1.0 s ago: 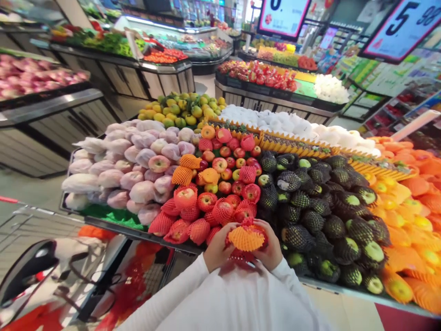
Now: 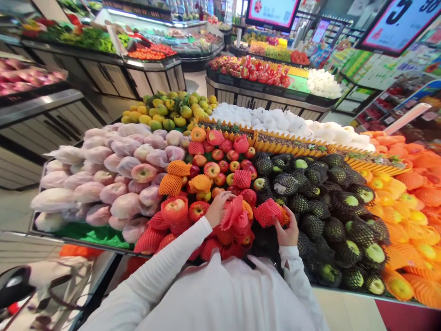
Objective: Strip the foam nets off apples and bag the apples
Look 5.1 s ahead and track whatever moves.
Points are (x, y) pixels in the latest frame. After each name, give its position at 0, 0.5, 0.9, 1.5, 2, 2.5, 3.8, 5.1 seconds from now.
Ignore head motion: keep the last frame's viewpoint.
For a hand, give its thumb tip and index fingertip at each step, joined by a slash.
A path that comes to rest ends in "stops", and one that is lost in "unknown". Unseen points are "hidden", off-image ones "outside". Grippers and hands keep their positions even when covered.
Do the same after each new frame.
orange foam net: (283, 216) (267, 209) (272, 219) (280, 226) (285, 245) (277, 231) (259, 249) (254, 233)
bunch of red foam nets: (234, 214) (216, 232) stops
red foam net: (267, 213) (257, 218) (255, 243) stops
red-yellow apple: hidden hidden hidden hidden (219, 195) (223, 215) (231, 237) (240, 254)
left hand: (231, 206)/(236, 198) (238, 196)/(230, 186) (234, 199)/(230, 189) (234, 195)/(233, 187) (220, 204)/(223, 190) (223, 218)/(226, 203) (226, 245)/(229, 222) (241, 259)/(242, 235)
right hand: (274, 216)/(283, 206) (271, 220)/(277, 203) (270, 221)/(281, 210) (285, 222)/(286, 222) (289, 241)/(292, 244) (292, 226)/(286, 222) (259, 260)/(254, 258) (259, 249)/(268, 241)

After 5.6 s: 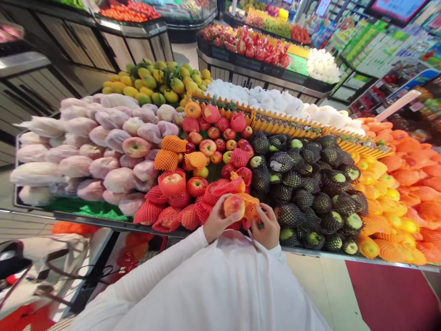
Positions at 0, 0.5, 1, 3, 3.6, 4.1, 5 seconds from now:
orange foam net: (249, 208) (236, 205) (249, 212) (247, 219) (217, 171) stops
red-yellow apple: (234, 208) (231, 208) (244, 215) (244, 221) (215, 172) stops
left hand: (240, 214)/(235, 198) (235, 214)/(225, 195) (247, 229)/(246, 206) (248, 234)/(247, 203) (216, 176)/(216, 165) (218, 182)/(212, 180) (205, 168)/(192, 155)
right hand: (256, 218)/(252, 205) (237, 232)/(228, 222) (240, 226)/(257, 206) (252, 230)/(265, 202) (243, 221)/(243, 208) (244, 219)/(244, 209) (251, 218)/(255, 209)

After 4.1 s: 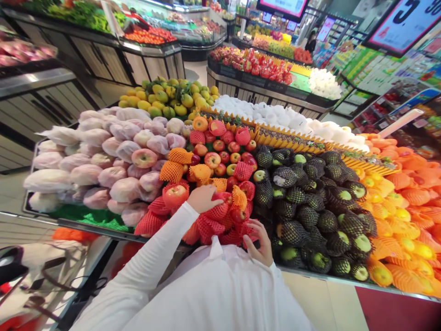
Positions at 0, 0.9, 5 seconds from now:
red foam net: (248, 233) (249, 231) (239, 240)
red-yellow apple: (212, 160) (212, 160) (233, 226)
apple in orange foam net: (201, 172) (203, 171) (220, 173)
left hand: (221, 196)/(215, 193) (208, 180)/(197, 167) (226, 226)/(242, 223)
right hand: (246, 237)/(246, 226) (253, 236)/(257, 226) (243, 253)/(247, 248)

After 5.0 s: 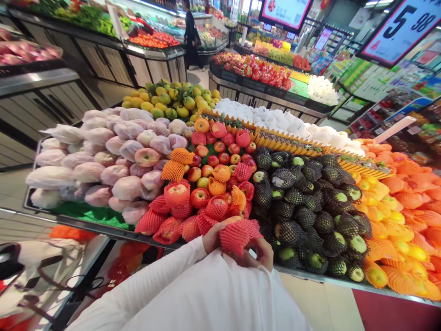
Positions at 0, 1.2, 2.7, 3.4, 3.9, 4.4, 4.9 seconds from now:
red foam net: (239, 236) (237, 237) (246, 234) (248, 238) (221, 167) (194, 138) (191, 143)
red-yellow apple: (233, 223) (236, 242) (244, 235) (246, 238) (213, 168) (194, 138) (194, 145)
left hand: (227, 224)/(241, 222) (226, 216)/(238, 227) (239, 229)/(234, 218) (236, 261)/(247, 215) (221, 181)/(210, 161) (193, 147)/(189, 131) (217, 164)/(219, 162)
right hand: (242, 251)/(246, 246) (253, 230)/(252, 231) (257, 248)/(247, 233) unknown

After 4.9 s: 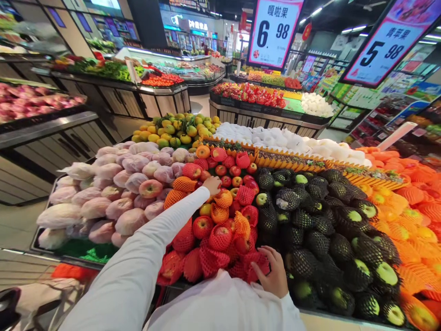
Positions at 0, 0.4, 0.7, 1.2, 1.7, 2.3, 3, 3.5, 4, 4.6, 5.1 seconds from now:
red foam net: (255, 265) (255, 267) (257, 260) (256, 255) (261, 271) (264, 272) (259, 276) (254, 284) (248, 277) (248, 280) (238, 240)
red-yellow apple: (205, 176) (205, 176) (214, 177) (247, 239) (244, 252) (244, 269) (239, 245) (247, 273) (246, 276) (246, 279) (237, 239)
left hand: (219, 189)/(220, 185) (215, 191)/(219, 182) (219, 180)/(215, 172) (243, 231)/(247, 228) (237, 243)/(248, 249) (231, 279)/(247, 246) (235, 239)/(238, 232) (253, 276)/(255, 262) (248, 280)/(251, 256) (249, 274)/(245, 268) (241, 242)/(237, 218)
right hand: (254, 263)/(257, 251) (253, 271)/(254, 258) (261, 263)/(265, 251) (265, 260)/(269, 244) (264, 265)/(276, 259) (255, 278)/(256, 252) (266, 273)/(258, 266) (247, 295)/(247, 283) (254, 285)/(252, 267) (243, 296)/(251, 260) (260, 279)/(257, 252)

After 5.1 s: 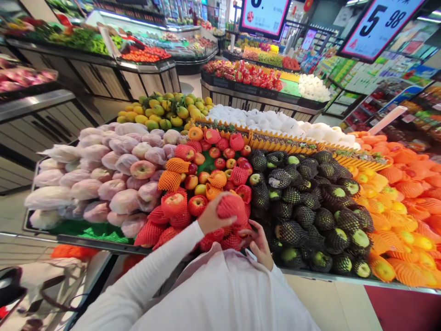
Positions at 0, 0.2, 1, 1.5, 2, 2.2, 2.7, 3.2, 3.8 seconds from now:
orange foam net: (236, 201) (236, 201) (236, 201) (250, 213) (257, 219) (259, 219) (251, 222) (248, 235) (241, 225)
red foam net: (232, 210) (210, 168) (206, 167) stops
red-yellow apple: (230, 210) (208, 168) stops
red-yellow apple: (204, 177) (204, 178) (203, 180) (204, 172) (231, 199) stops
left hand: (235, 214)/(230, 194) (216, 169)/(200, 162) (208, 182)/(203, 174) (210, 174)/(199, 168) (231, 209)/(236, 195) (233, 212)/(238, 198) (247, 229)/(245, 224) (237, 223)/(235, 222) (231, 225)/(232, 219)
right hand: (251, 243)/(250, 223) (253, 240)/(250, 224) (242, 235)/(243, 221) (261, 219)/(264, 223) (259, 227)/(262, 226) (263, 225)/(268, 230) (247, 237)/(243, 234) (245, 242)/(244, 240) (249, 239)/(248, 247)

